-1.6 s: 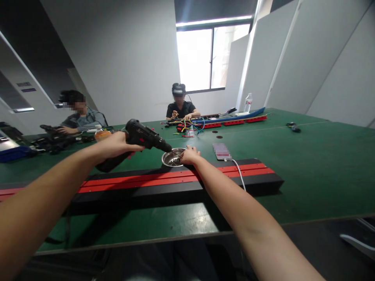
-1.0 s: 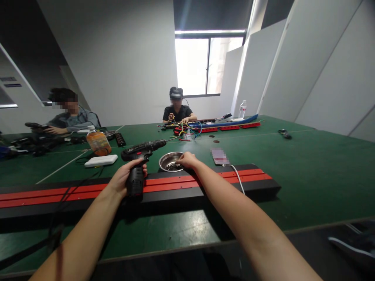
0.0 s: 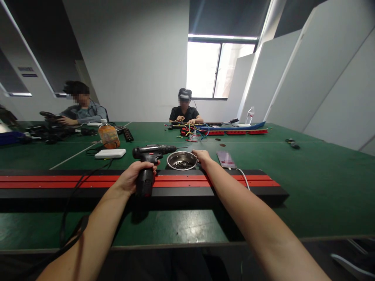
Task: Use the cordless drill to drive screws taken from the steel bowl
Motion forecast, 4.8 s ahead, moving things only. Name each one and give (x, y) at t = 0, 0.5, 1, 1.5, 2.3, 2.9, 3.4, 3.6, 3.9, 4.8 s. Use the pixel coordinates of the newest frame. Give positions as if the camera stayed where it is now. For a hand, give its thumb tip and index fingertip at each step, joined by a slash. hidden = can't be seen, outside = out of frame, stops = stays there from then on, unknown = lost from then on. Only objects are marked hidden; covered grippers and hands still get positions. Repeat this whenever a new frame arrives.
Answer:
right hand: (192, 152)/(193, 154) (184, 163)/(187, 160) (184, 167)/(188, 164) (186, 158)/(188, 158) (189, 151)/(188, 153) (189, 150)/(188, 151) (192, 148)/(190, 150) stops

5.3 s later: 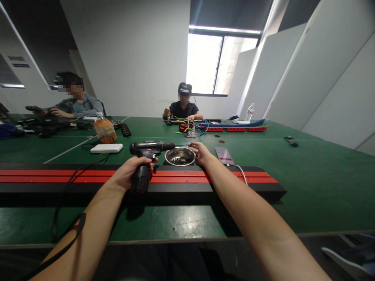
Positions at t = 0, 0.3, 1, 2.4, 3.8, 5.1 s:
black cordless drill: (144, 156) (144, 157) (144, 156) (144, 155) (181, 131) hidden
small screw: (189, 145) (189, 146) (187, 146) (187, 145) (192, 181) hidden
left hand: (152, 161)/(157, 160) (152, 162)/(157, 160) (152, 162)/(157, 160) (152, 162)/(157, 159) (182, 140)/(176, 127) unknown
right hand: (191, 143)/(189, 145) (190, 144)/(188, 145) (187, 145)/(187, 147) (188, 146)/(188, 148) (183, 149)/(187, 150) (181, 164)/(183, 158)

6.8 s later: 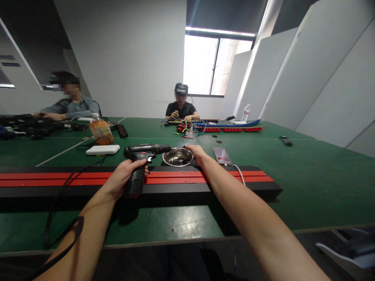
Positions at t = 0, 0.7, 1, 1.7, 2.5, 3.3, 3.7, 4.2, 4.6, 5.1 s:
black cordless drill: (139, 159) (139, 159) (139, 159) (140, 159) hidden (136, 149) (154, 142) (163, 137) (173, 135) (185, 133)
small screw: (183, 148) (182, 147) (183, 148) (184, 147) hidden (189, 181) (194, 176) (194, 181) stops

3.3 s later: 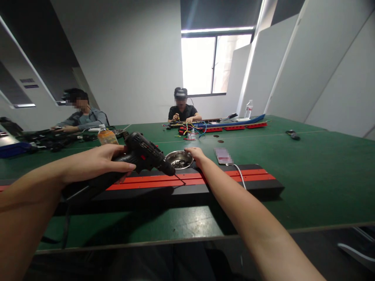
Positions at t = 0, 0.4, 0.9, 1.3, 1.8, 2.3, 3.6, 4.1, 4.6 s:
black cordless drill: (135, 157) (150, 149) (157, 145) (168, 142) (179, 138) (182, 136) (179, 136) (171, 143) (131, 145)
left hand: (135, 167)/(139, 153) (149, 161)/(151, 150) (147, 139)/(148, 127) unknown
right hand: (184, 149)/(185, 151) (184, 149)/(185, 151) (183, 149)/(184, 151) (182, 149)/(183, 151) (182, 151)/(183, 152) (182, 151)/(183, 152) (181, 153)/(183, 154) (174, 164)/(181, 155) unknown

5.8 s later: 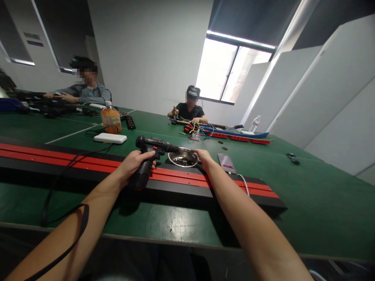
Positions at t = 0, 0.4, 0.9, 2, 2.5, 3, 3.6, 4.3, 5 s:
black cordless drill: (148, 153) (148, 152) (147, 152) (147, 150) (145, 146) (177, 135) (183, 135) (177, 138) (144, 145)
small screw: hidden hidden (191, 151) (190, 149) (192, 183) (196, 185) (195, 185) (196, 185) hidden
left hand: (157, 153)/(155, 159) (156, 153)/(155, 159) (156, 153)/(155, 160) (156, 153)/(154, 159) (143, 156)/(146, 144) (174, 154)/(170, 133) (187, 148)/(174, 132) (178, 155)/(168, 138) (157, 146)/(152, 154)
right hand: (190, 151)/(191, 152) (188, 151)/(189, 153) (189, 152)/(189, 153) (190, 150)/(191, 152) (188, 152)/(189, 154) (186, 155)/(188, 154) (184, 156)/(187, 156) (185, 160)/(188, 158) (184, 161)/(187, 159)

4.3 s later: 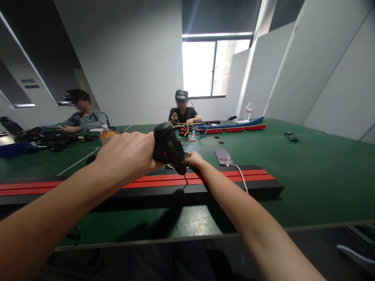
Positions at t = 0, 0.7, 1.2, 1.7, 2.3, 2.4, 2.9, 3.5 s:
black cordless drill: (163, 147) (140, 158) (144, 163) stops
left hand: (166, 161)/(156, 148) (151, 157)/(149, 164) (152, 162)/(153, 167) stops
right hand: (183, 162)/(185, 160) (182, 164)/(185, 161) (185, 157)/(185, 157) (185, 153)/(186, 154) stops

